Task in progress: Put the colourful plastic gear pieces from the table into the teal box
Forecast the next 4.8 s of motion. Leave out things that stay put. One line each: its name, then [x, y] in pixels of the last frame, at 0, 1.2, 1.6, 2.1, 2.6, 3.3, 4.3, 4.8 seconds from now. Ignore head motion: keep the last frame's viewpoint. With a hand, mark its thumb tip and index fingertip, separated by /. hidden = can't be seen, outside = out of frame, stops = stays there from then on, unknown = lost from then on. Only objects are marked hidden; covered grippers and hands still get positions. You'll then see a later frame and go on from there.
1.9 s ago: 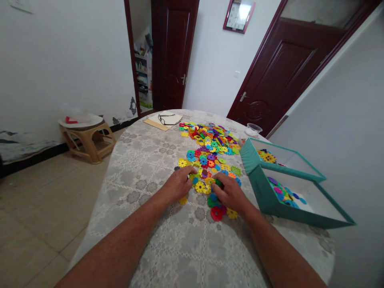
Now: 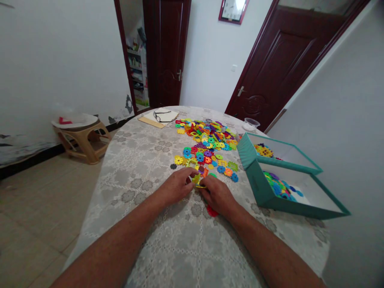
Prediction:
lime green square piece: [196, 179] [201, 173] [203, 174] [196, 174] [199, 184] [232, 168] hidden hidden
small golden disc: [179, 199] [179, 199] [179, 199] [179, 199] [179, 199] [180, 196] [203, 199] [211, 207]
left hand: [192, 184]/[199, 177] [192, 176]/[197, 173] [194, 176]/[199, 174] [191, 175]/[190, 171] [194, 182]/[194, 180] [175, 201]/[181, 195] [201, 203]/[206, 199] [211, 215]/[214, 206]
right hand: [202, 189]/[201, 190] [207, 173]/[197, 180] [208, 180]/[203, 176] [274, 167]/[268, 160] [231, 171]/[227, 166] [237, 166]/[232, 163] [231, 209]/[229, 202] [232, 211]/[231, 206]

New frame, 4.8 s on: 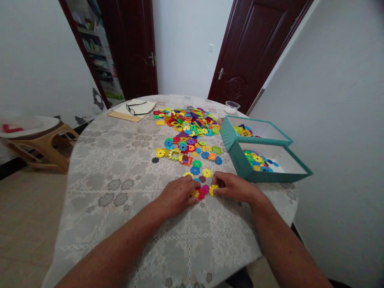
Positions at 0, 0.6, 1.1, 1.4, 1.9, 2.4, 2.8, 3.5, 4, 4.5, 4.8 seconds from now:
small golden disc: [195, 194] [187, 191] [186, 192] [185, 191] hidden hidden hidden hidden hidden hidden hidden
red gear: [200, 194] [193, 191] [187, 188] [186, 186] [189, 185] [182, 183] [198, 169] hidden hidden hidden hidden
yellow gear: [214, 190] [213, 184] [203, 190] [199, 191] [197, 189] [201, 182] [206, 176] [260, 155] hidden hidden hidden
left hand: [197, 201]/[200, 191] [189, 194]/[187, 193] [188, 195]/[187, 192] [185, 193]/[187, 190] [189, 190]/[191, 184] [194, 194]/[195, 185] [193, 183]/[193, 178] [182, 184]/[189, 175] [187, 183]/[190, 183] [183, 184]/[188, 178] [182, 184]/[187, 178]
right hand: [216, 192]/[215, 189] [215, 187]/[213, 186] [205, 194]/[203, 188] [200, 195]/[195, 188] [195, 192]/[191, 189] [190, 195]/[182, 185] [201, 181]/[198, 171] [258, 156]/[259, 146] [206, 180]/[201, 174] [195, 193]/[193, 184] [197, 194]/[195, 185]

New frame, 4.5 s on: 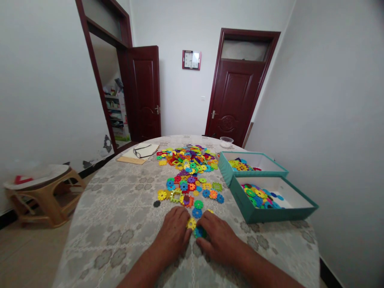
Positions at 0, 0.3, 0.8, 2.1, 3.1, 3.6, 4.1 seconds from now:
stack of colourful gears: [196, 229] [196, 229] [198, 230] [199, 232] [204, 235] [200, 230] [197, 231]
left hand: [188, 230]/[192, 222] [186, 231]/[191, 223] [185, 232]/[191, 226] [188, 234]/[191, 233] [195, 236]/[195, 236] [195, 235]/[194, 235] [193, 232]/[194, 228]
right hand: [201, 242]/[198, 230] [203, 243]/[200, 231] [204, 243]/[202, 232] [209, 244]/[203, 235] [212, 246]/[210, 233] [203, 229]/[200, 229] [201, 232]/[192, 228]

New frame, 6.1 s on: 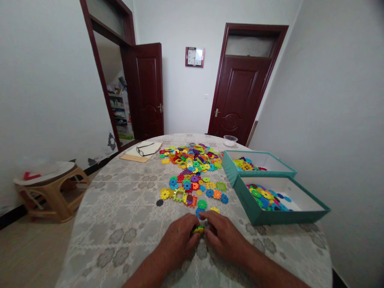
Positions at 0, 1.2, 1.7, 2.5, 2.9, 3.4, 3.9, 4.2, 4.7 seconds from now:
stack of colourful gears: [200, 229] [202, 225] [200, 227] [199, 228] [199, 228] [198, 228] [193, 222] stops
left hand: [197, 235]/[199, 233] [198, 232]/[202, 231] [197, 232]/[199, 233] [196, 232]/[200, 213] [198, 232]/[202, 220] [198, 232]/[201, 225] [193, 225]/[194, 223] stops
right hand: [207, 230]/[199, 215] [206, 233]/[202, 222] [206, 228]/[205, 228] [204, 229]/[195, 230] [205, 228]/[199, 226] [205, 229]/[199, 231] [212, 216]/[207, 202] [198, 217]/[199, 202] [199, 217]/[201, 210]

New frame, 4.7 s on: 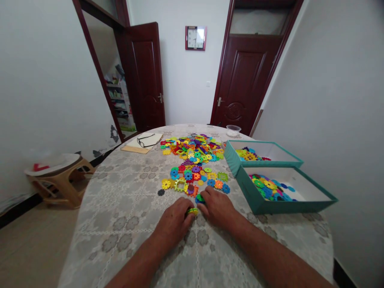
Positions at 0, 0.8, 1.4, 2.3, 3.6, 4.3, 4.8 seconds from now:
orange and yellow gears: [218, 185] [218, 185] [219, 184] [215, 194] [227, 199] [202, 210] hidden
left hand: [192, 214]/[193, 214] [191, 214]/[195, 201] [195, 216]/[197, 211] [196, 216]/[197, 213] [196, 215]/[198, 213] [192, 216]/[195, 197] [191, 212]/[194, 192]
right hand: [199, 206]/[202, 200] [201, 215]/[195, 215] [218, 188]/[219, 178] [214, 198]/[214, 195] [228, 203]/[228, 197] [207, 212]/[196, 207] [193, 221]/[188, 205]

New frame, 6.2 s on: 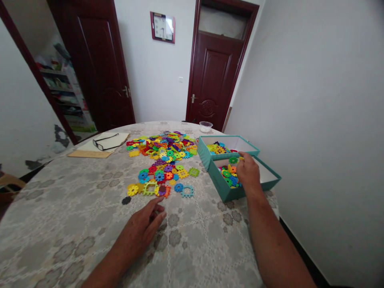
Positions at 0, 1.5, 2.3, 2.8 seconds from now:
left hand: [163, 212]/[165, 199] [153, 205]/[155, 193] [178, 151]/[174, 142] [183, 149]/[177, 143]
right hand: [242, 161]/[238, 153] [178, 199]/[171, 191] [181, 193]/[174, 192] [180, 197]/[174, 195]

